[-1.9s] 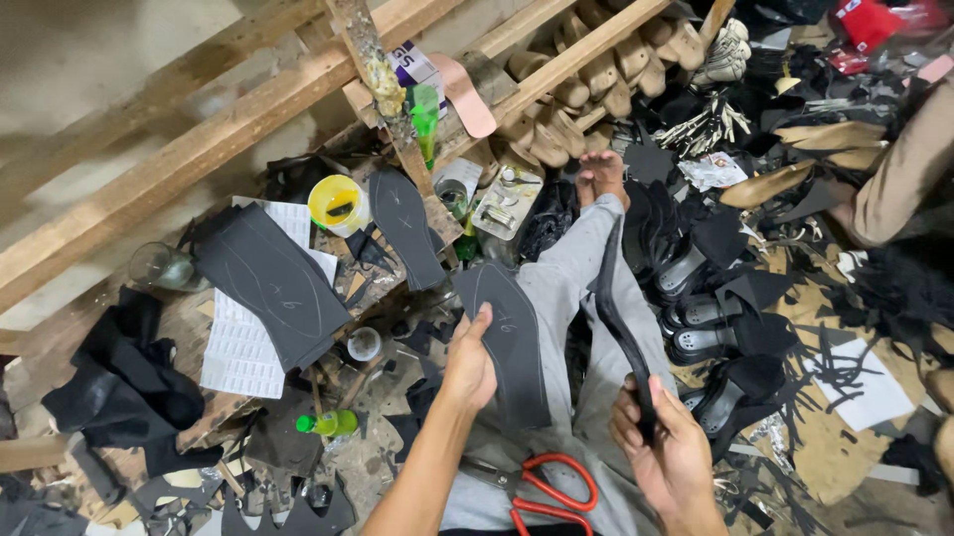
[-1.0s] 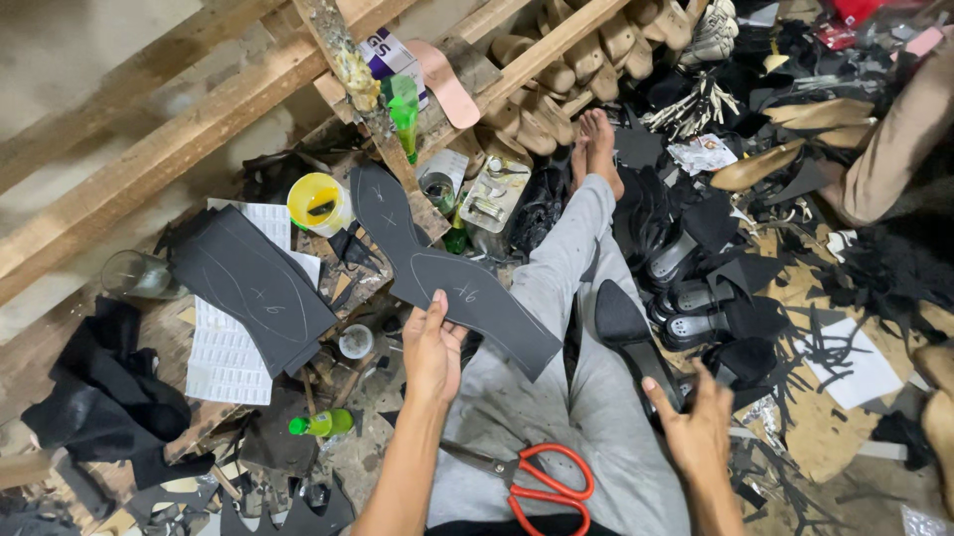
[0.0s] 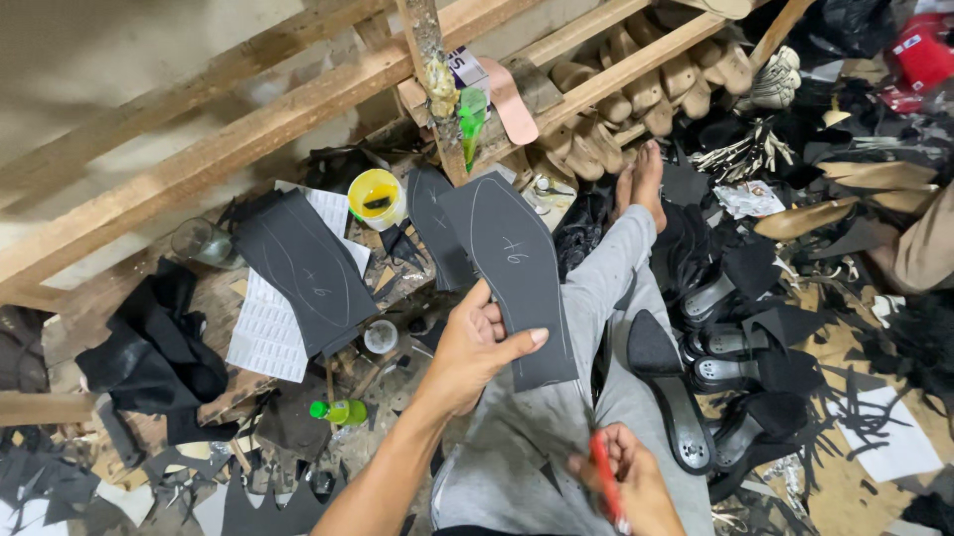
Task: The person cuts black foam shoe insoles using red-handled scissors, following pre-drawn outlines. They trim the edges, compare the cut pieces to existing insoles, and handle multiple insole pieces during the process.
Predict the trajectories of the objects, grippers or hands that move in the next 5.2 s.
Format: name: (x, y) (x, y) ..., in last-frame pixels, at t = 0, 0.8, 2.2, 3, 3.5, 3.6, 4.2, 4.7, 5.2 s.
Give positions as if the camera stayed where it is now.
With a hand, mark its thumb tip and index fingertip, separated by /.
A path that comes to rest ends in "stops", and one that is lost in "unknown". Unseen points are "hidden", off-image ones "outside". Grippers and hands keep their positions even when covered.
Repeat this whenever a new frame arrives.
black foam insole piece: (516, 277) (533, 276) (549, 299) (558, 338) (559, 342) (559, 346) (559, 356) (566, 383) (558, 391)
red-handled scissors: (599, 459) (599, 447) (604, 448) (616, 445) (615, 444) (619, 442) stops
left hand: (542, 338)/(529, 274) (566, 353)/(551, 278) (581, 376)/(566, 300) (579, 365)/(565, 320) (579, 365)/(570, 325) (578, 363)/(569, 327) (577, 372)/(568, 334) (585, 375)/(575, 342) (577, 379)/(574, 345)
right hand: (569, 461)/(580, 433) (568, 460)/(577, 438) (573, 439)/(578, 463) (583, 441)/(583, 428) (586, 443)/(579, 446) (585, 447)/(576, 434) (598, 439)/(583, 444) (600, 429)/(595, 411) (591, 431)/(590, 451)

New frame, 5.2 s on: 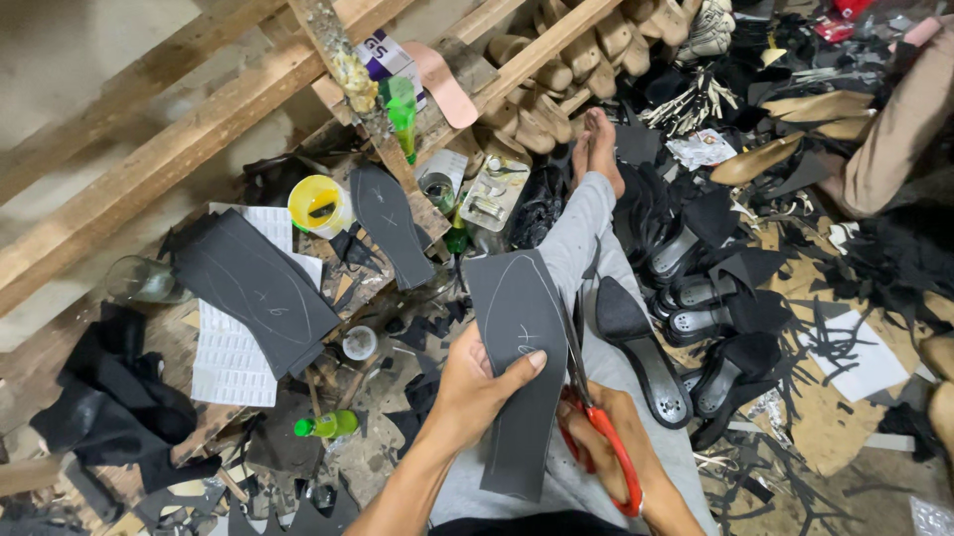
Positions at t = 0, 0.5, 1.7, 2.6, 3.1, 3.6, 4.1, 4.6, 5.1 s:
black foam insole piece: (523, 372) (516, 371) (510, 410) (483, 429) (449, 391) (450, 307) (446, 299) stops
red-handled scissors: (586, 406) (590, 409) (583, 401) (592, 404) (601, 415) (568, 394) stops
left hand: (540, 358)/(533, 324) (528, 343)/(526, 311) (543, 370)/(545, 336) (536, 400)/(545, 363) (480, 328)/(511, 328) (517, 327)/(509, 320) (517, 326)/(513, 314) stops
right hand: (563, 406)/(566, 425) (563, 413)/(579, 440) (563, 406)/(563, 420) (564, 409)/(575, 426) (573, 425)/(600, 451) (540, 396)/(544, 400) (543, 396)/(553, 406) (542, 394)/(550, 399) (545, 400)/(558, 414)

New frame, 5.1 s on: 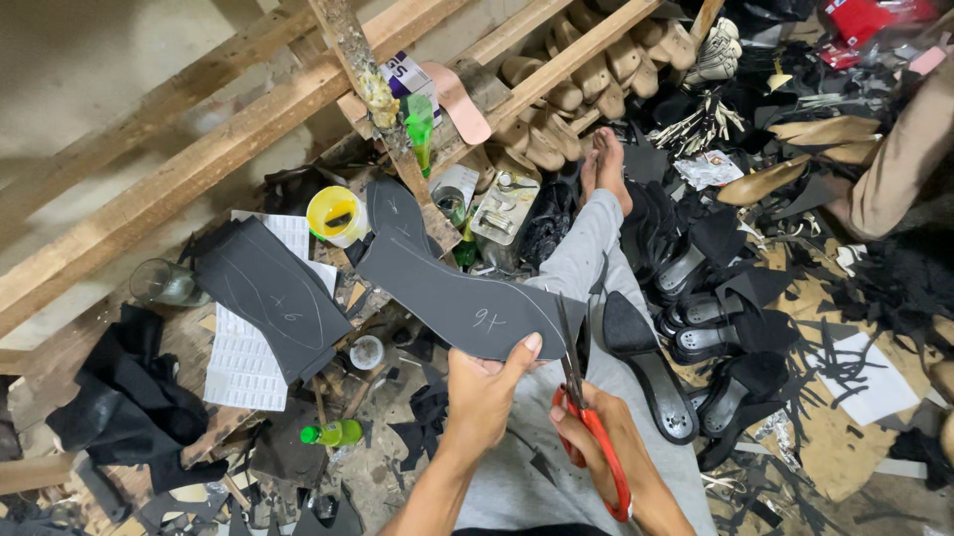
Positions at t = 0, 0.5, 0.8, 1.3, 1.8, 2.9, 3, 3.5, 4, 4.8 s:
black foam insole piece: (465, 304) (464, 295) (466, 291) (479, 303) (488, 311) (510, 334) (511, 335) (518, 342) (517, 357) (530, 377)
red-handled scissors: (580, 406) (578, 414) (579, 415) (584, 419) (575, 422) stops
left hand: (533, 339)/(525, 322) (525, 339)/(521, 321) (522, 339)/(517, 321) (532, 357)/(530, 344) (526, 344)/(524, 328) (529, 374)/(527, 361) (529, 375)/(527, 360) (529, 352)/(531, 327) (517, 329)/(521, 312) (531, 347)/(537, 337)
right hand: (553, 410)/(565, 425) (558, 420)/(574, 440) (560, 424)/(572, 436) (560, 417)/(576, 438) (560, 418)/(573, 434) (560, 428)/(571, 442) (564, 429)/(576, 447) (554, 428)/(545, 411) (554, 434)/(551, 433) (554, 422)/(541, 415)

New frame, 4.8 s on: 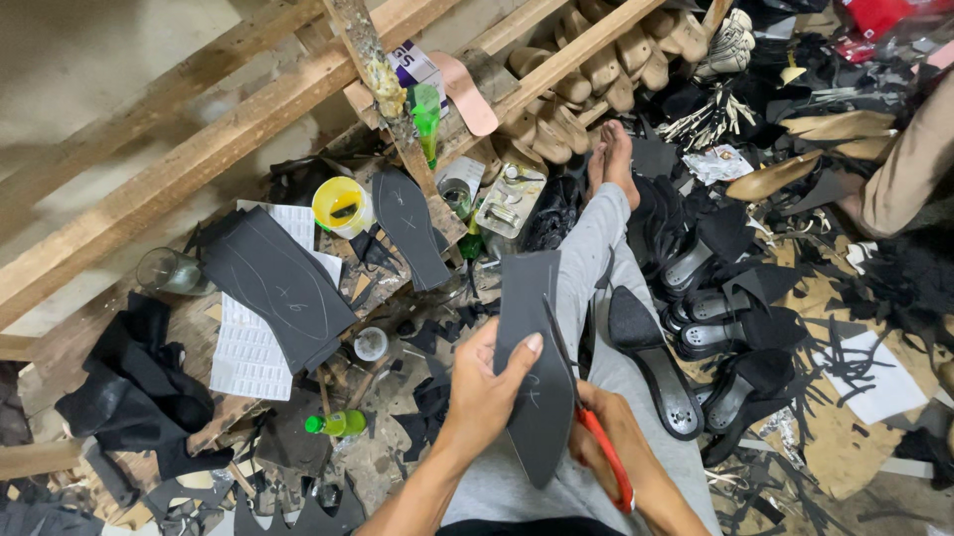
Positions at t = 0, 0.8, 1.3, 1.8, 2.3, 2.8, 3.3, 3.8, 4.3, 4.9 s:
black foam insole piece: (535, 369) (561, 402) (557, 410) (563, 427) (489, 284) (612, 341) (728, 355) (627, 361) (570, 365) (573, 375)
red-handled scissors: (584, 417) (619, 456) (620, 490) (563, 364) (532, 485) (535, 502) stops
black pointed mule shoe: (651, 359) (651, 359) (651, 359) (651, 359) (651, 359) (651, 359) (624, 333) (560, 333) (530, 374) (533, 386)
left hand: (537, 340)/(542, 329) (550, 342)/(555, 334) (532, 323)/(540, 314) (541, 343)/(546, 335) (493, 349)/(492, 323) (618, 412)/(620, 389) (674, 354)/(599, 295) (529, 301)/(577, 288) (507, 318)/(560, 282) (505, 335)/(562, 280)
right hand: (559, 415)/(545, 407) (568, 401)/(555, 389) (564, 418)/(567, 424) (556, 401)/(555, 402) (567, 364)/(566, 345) (658, 390)/(619, 360) (763, 372)/(698, 365) (641, 385)/(647, 361) (592, 402)/(599, 379) (596, 404)/(601, 382)

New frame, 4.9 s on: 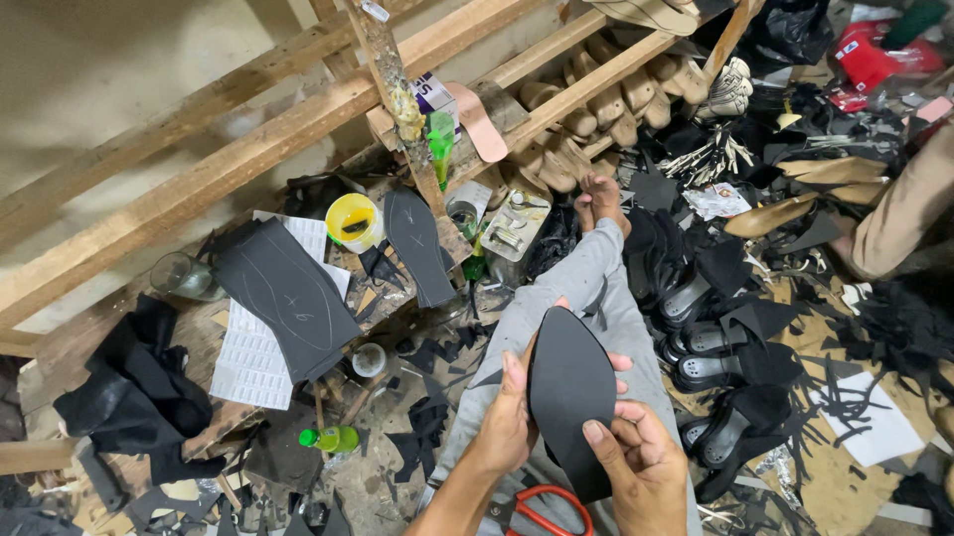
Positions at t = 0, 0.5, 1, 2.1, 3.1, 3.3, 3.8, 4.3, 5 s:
black foam insole piece: (572, 398) (547, 380) (546, 377) (557, 382) (537, 379) (538, 381) (535, 382) (524, 380) (531, 386)
black pointed mule shoe: (534, 405) hidden hidden (514, 381) hidden hidden (530, 408) (525, 335) (579, 427)
left hand: (510, 353)/(565, 304) (510, 327)/(521, 285) (511, 315)/(543, 305) (562, 379)/(560, 309) (525, 341)/(528, 293) (523, 334)/(524, 296) (519, 342)/(499, 313) (483, 325)/(500, 294) (518, 347)/(531, 314)
right hand: (593, 429)/(599, 408) (551, 454)/(591, 421) (552, 437)/(578, 409) (559, 451)/(584, 433) (546, 448)/(570, 414) (550, 445)/(571, 407) (553, 435)/(562, 408) (548, 444)/(562, 426) (555, 438)/(553, 414)

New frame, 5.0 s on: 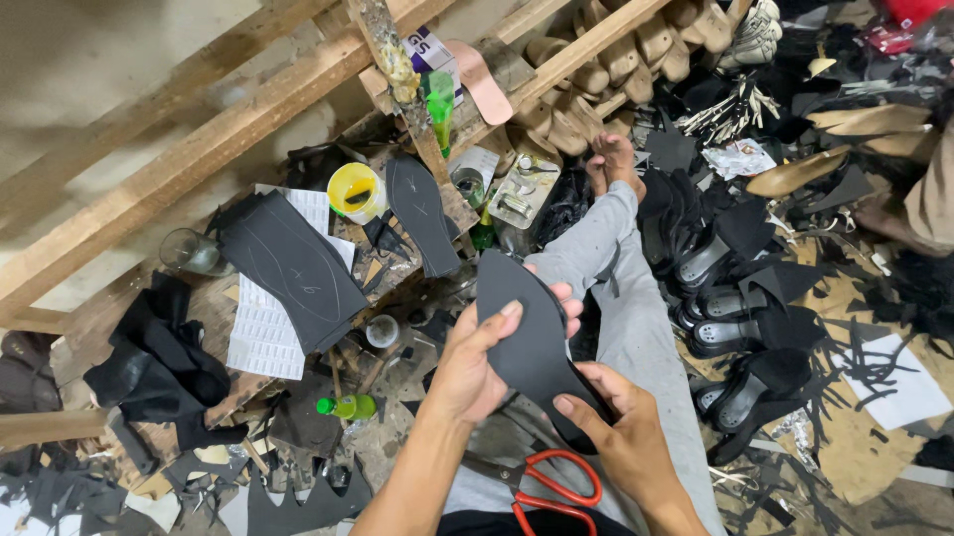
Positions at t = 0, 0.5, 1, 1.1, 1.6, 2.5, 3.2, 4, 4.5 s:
black foam insole piece: (534, 350) (545, 355) (563, 366) (562, 363) (573, 341) (565, 339) stops
left hand: (516, 310)/(532, 276) (541, 325)/(540, 329) (556, 341)/(557, 350) (554, 340)/(554, 349) (562, 288)/(568, 311) (555, 271)/(558, 238) (558, 259)/(558, 236) (559, 275)/(575, 238) (552, 272)/(571, 239)
right hand: (561, 401)/(559, 378) (562, 409)/(561, 379) (568, 410)/(567, 378) (569, 411)/(568, 379) (577, 394)/(573, 363) (577, 389)/(575, 367) (576, 388)/(571, 365) (572, 395)/(571, 365) (571, 396)/(572, 366)

